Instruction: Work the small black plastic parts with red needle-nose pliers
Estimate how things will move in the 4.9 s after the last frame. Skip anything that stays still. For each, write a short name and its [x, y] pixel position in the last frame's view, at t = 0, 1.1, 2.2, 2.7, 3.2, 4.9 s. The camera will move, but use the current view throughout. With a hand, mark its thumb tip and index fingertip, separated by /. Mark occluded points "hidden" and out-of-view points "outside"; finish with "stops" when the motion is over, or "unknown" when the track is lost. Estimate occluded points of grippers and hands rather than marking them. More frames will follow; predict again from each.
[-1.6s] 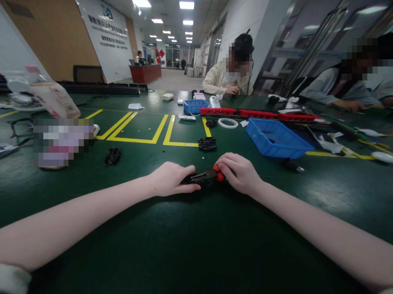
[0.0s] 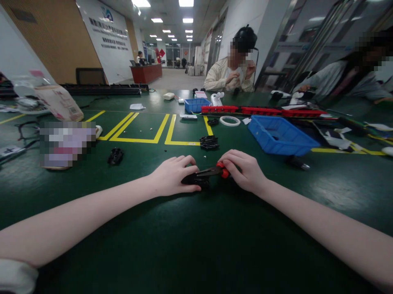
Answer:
red-handled needle-nose pliers: [220, 170] [222, 167] [234, 173] [235, 172] [228, 176] [222, 182]
right hand: [223, 160]/[219, 166] [220, 166]/[227, 161] [237, 180]/[234, 166] [240, 181]/[244, 163] [233, 186]/[230, 165] [230, 191]/[225, 173]

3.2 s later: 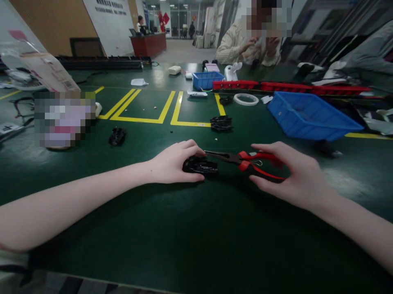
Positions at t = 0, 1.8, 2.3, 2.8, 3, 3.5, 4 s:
red-handled needle-nose pliers: [246, 163] [238, 169] [239, 168] [240, 168] stops
right hand: [251, 173]/[249, 149] [247, 178]/[242, 159] [247, 179]/[244, 160] stops

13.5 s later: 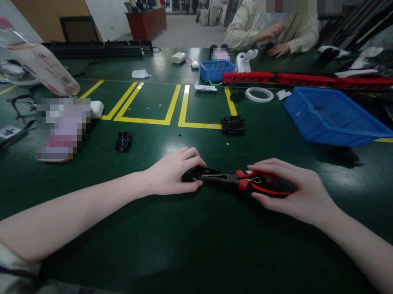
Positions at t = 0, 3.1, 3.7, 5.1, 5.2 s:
red-handled needle-nose pliers: [244, 181] [247, 166] [253, 171] [258, 179] [260, 176]
small black plastic part: [201, 175] [206, 174] [198, 165] [202, 178] [202, 178]
right hand: [253, 190]/[248, 169] [250, 178]/[251, 154] [261, 181]/[260, 154] [264, 191]/[262, 165] [264, 189]/[264, 162]

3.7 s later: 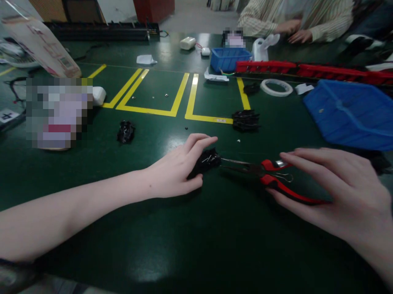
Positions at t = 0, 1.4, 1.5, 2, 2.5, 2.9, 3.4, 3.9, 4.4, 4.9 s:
red-handled needle-nose pliers: [269, 173] [276, 183] [279, 179] [271, 182] [270, 183] [272, 184] [275, 185] [271, 185] [268, 183] [266, 187]
small black plastic part: [205, 162] [211, 177] [211, 177] [214, 180] [214, 180] [214, 180] [214, 180] [214, 180] [214, 180] [213, 173]
left hand: [203, 174]/[219, 138] [207, 183]/[232, 158] [208, 184]/[230, 160] [226, 181]/[230, 182] [220, 178]/[220, 181] [219, 178]/[218, 183] [219, 179]/[219, 185] [219, 180]/[216, 185] [213, 187]/[217, 160] [216, 188]/[215, 165]
right hand: [277, 185]/[281, 154] [283, 197]/[284, 168] [282, 195]/[286, 165] [271, 195]/[269, 169] [269, 196]/[268, 171] [272, 196]/[271, 171] [274, 198]/[273, 173] [273, 198]/[271, 175] [268, 197]/[267, 173] [267, 200]/[266, 178]

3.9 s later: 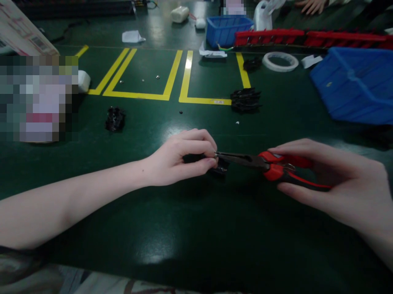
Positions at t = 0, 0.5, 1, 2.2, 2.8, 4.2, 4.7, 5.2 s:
red-handled needle-nose pliers: [272, 166] [268, 164] [266, 168] [263, 170] [254, 173] [254, 171] [252, 173] [254, 174]
small black plastic part: [211, 164] [211, 164] [209, 156] [207, 160] [209, 162] stops
left hand: [216, 163]/[213, 169] [210, 171]/[214, 143] [213, 171]/[212, 149] [210, 170]/[206, 152] [213, 174]/[209, 155] [215, 178]/[208, 154] unknown
right hand: [273, 179]/[272, 155] [268, 178]/[268, 154] [267, 181]/[266, 158] [265, 182]/[265, 154] [257, 185]/[257, 162] [262, 184]/[254, 163] [262, 183]/[255, 160] [263, 182]/[256, 160]

